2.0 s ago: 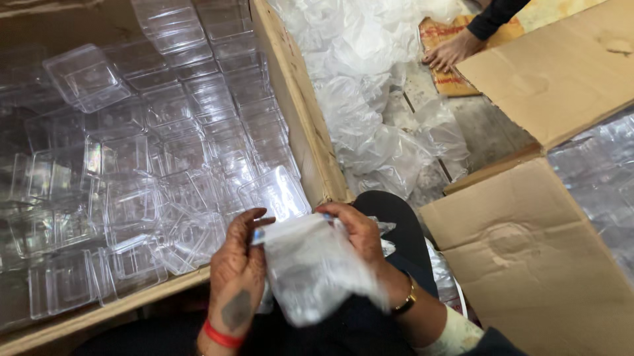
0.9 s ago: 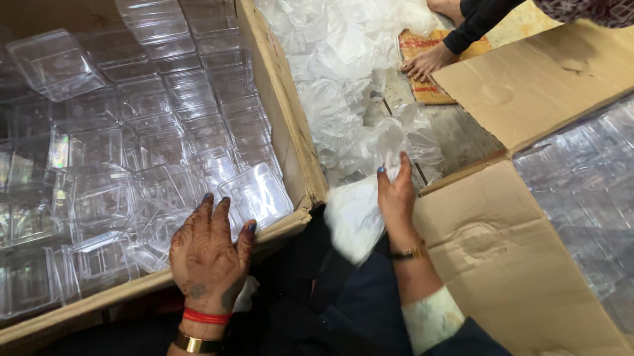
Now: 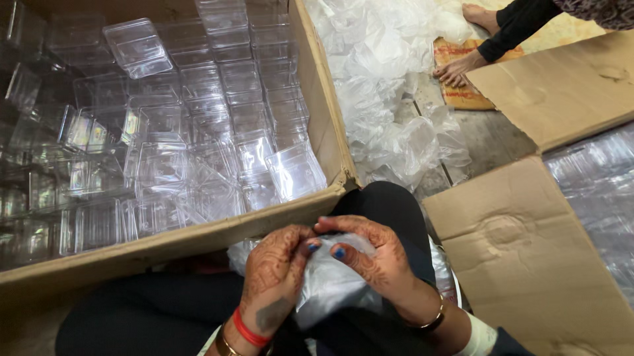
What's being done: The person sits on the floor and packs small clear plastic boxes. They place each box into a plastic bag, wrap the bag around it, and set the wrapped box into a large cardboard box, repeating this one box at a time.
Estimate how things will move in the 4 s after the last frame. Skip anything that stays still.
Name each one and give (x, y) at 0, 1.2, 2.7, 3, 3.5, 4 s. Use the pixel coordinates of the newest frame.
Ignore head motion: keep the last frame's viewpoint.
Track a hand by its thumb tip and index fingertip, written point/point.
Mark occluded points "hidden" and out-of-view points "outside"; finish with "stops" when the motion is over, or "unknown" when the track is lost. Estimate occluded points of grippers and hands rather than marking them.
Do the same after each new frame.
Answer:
thin plastic bag with white square piece: (335, 282) (308, 209) (402, 163) (405, 154) stops
thin plastic bag with white square piece: hidden hidden hidden (377, 265) (337, 296) (316, 278)
small clear plastic box: hidden hidden hidden (209, 190) (218, 196) (309, 188)
left hand: (315, 246)/(314, 235) (264, 169)/(268, 145) (274, 195)/(264, 197) (220, 177)/(202, 151) (226, 192)/(217, 162) (312, 173)/(307, 165)
right hand: (336, 255)/(327, 233) (336, 172)/(324, 145) (426, 121)/(416, 131) (382, 224)/(364, 224) (312, 296)/(304, 297) (313, 289)/(304, 286)

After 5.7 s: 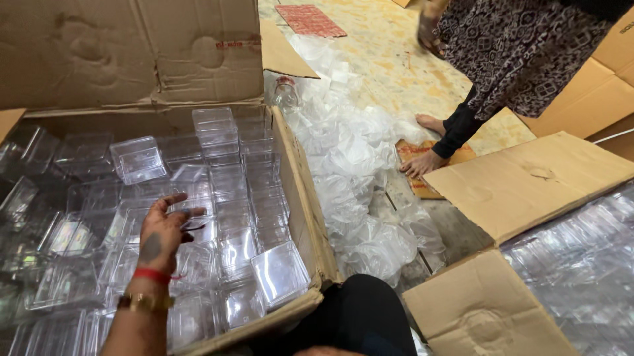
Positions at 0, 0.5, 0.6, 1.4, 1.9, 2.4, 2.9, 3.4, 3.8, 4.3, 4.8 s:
thin plastic bag with white square piece: hidden (247, 329) (255, 325) (304, 295) (326, 346) outside (356, 316) (314, 321) (289, 308) (293, 316) (291, 317)
small clear plastic box: (193, 203) (220, 300) (241, 288) (335, 227) (294, 263) (238, 311) (326, 213) (299, 216) (291, 211) (293, 205) (294, 206)
left hand: (185, 216)/(186, 200) (199, 312)/(206, 280) (198, 296)/(205, 271) outside outside (218, 339)/(200, 297) (241, 283)/(247, 274) (206, 203)/(231, 201) (274, 254)/(281, 218) (282, 276)/(281, 223) (284, 281)/(284, 227)
right hand: outside/(276, 339) (250, 339)/(257, 262) (269, 317)/(276, 253) (333, 245)/(321, 245) (319, 310)/(309, 299) outside/(241, 298) (352, 233)/(338, 199) (310, 275)/(308, 230) (300, 276)/(314, 230) stops

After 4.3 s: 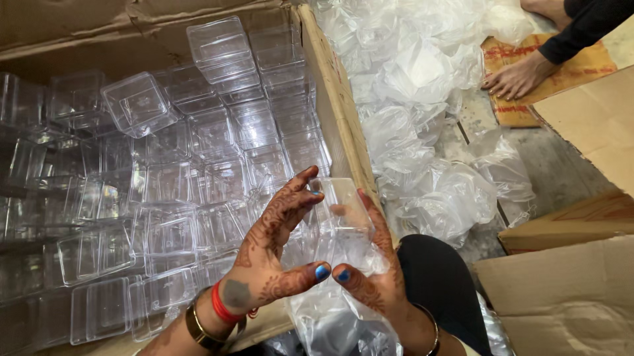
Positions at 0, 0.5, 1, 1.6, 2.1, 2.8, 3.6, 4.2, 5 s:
thin plastic bag with white square piece: (340, 311) (338, 310) (334, 314) (387, 304) (383, 317) (372, 310) outside outside outside
small clear plastic box: (337, 220) (338, 218) (335, 216) (264, 192) (329, 250) (327, 240) stops
small clear plastic box: hidden hidden hidden hidden (230, 231) (228, 221) (307, 328) (345, 312) (346, 310)
left hand: (325, 271)/(320, 197) (327, 276)/(325, 202) (327, 283)/(323, 200) (250, 204)/(238, 162) (323, 227)/(306, 194) (229, 226)/(230, 191) (279, 353)/(255, 282) (297, 324)/(269, 251) outside/(293, 264)
right hand: (347, 272)/(363, 195) (348, 272)/(365, 195) (345, 276)/(359, 195) (410, 236)/(414, 191) (365, 262)/(351, 231) (381, 256)/(380, 240) outside/(325, 290) outside/(346, 255) outside/(361, 262)

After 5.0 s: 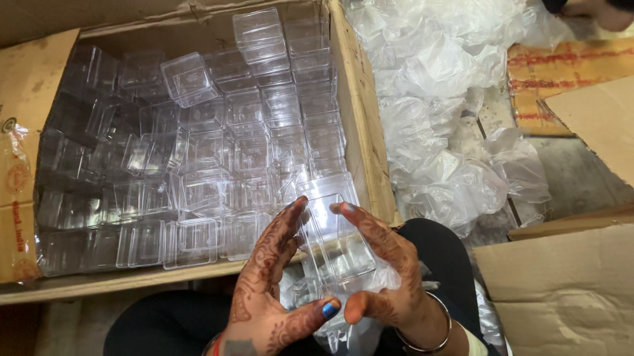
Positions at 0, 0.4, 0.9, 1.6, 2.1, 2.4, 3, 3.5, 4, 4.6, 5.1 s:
thin plastic bag with white square piece: (332, 307) (331, 308) (337, 308) (341, 304) (321, 274) (337, 280) (343, 262) (348, 251) (352, 292) (350, 304) (351, 301)
small clear plastic box: (337, 245) (345, 253) (344, 253) (339, 247) (275, 230) (292, 240) (298, 236) (300, 226) (331, 253) (333, 245) (333, 236)
left hand: (330, 311)/(298, 211) (337, 325)/(312, 224) (335, 318)/(309, 227) (335, 305)/(312, 223) (241, 198)/(265, 185) (244, 228)/(244, 202) (277, 236)/(274, 203) (285, 214)/(280, 193) (318, 305)/(315, 225) (329, 300)/(315, 218) (345, 270)/(289, 185)
right hand: (356, 327)/(354, 211) (360, 317)/(358, 208) (368, 310)/(368, 210) (346, 303)/(346, 206) (311, 286)/(327, 210) (301, 282)/(328, 219) (335, 266)/(331, 204) (354, 265)/(337, 199) (371, 288)/(349, 199) (358, 283)/(344, 197) (353, 283)/(347, 188)

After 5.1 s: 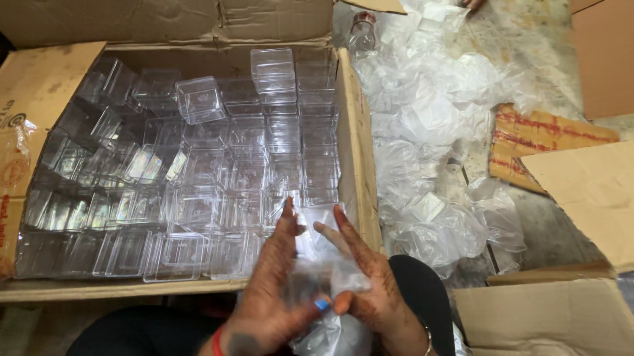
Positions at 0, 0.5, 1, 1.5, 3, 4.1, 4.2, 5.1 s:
thin plastic bag with white square piece: (332, 331) (367, 296) (361, 307) (359, 316) (310, 288) (253, 318) (236, 317) (402, 244)
small clear plastic box: (322, 262) (323, 230) stops
left hand: (329, 298)/(284, 209) (324, 279)/(345, 224) (291, 274)/(288, 222) (344, 329)/(346, 313) (261, 241)/(261, 238) (179, 286)/(191, 275) (167, 273)/(178, 264) (269, 282)/(254, 242)
right hand: (336, 312)/(339, 218) (378, 237)/(378, 210) (392, 259)/(385, 243) (434, 291)/(405, 268) (349, 225)/(352, 216) (302, 319)/(288, 258) outside/(263, 280) (436, 197)/(420, 189)

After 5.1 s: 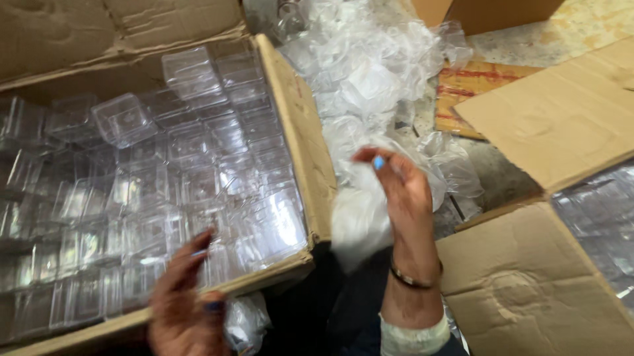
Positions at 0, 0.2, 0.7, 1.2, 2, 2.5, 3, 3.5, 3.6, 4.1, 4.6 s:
thin plastic bag with white square piece: (362, 218) (388, 179) stops
thin plastic bag with white square piece: hidden (309, 326) (288, 336) (276, 315) (285, 249) (262, 305) (239, 315) (365, 159) (358, 163) (344, 149) (344, 149)
thin clear plastic bag: hidden hidden hidden hidden hidden hidden hidden hidden hidden (343, 287) (309, 275)
left hand: (218, 291)/(199, 254) (272, 322)/(250, 240) (281, 296)/(276, 271) (244, 273)/(254, 272) (236, 232)/(233, 213) (222, 277)/(239, 231) (168, 302)/(168, 272) (220, 228)/(205, 205) (226, 227)/(211, 203) (276, 275)/(263, 226) (274, 262)/(270, 251)
right hand: (379, 164)/(367, 160) (328, 268)/(292, 261) (292, 267)/(277, 238) (275, 276)/(286, 275) (306, 212)/(292, 194) (302, 249)/(291, 249) (261, 354)/(225, 272) (379, 155)/(392, 151) (368, 156)/(386, 154) (312, 230)/(292, 216) (296, 222)/(285, 204)

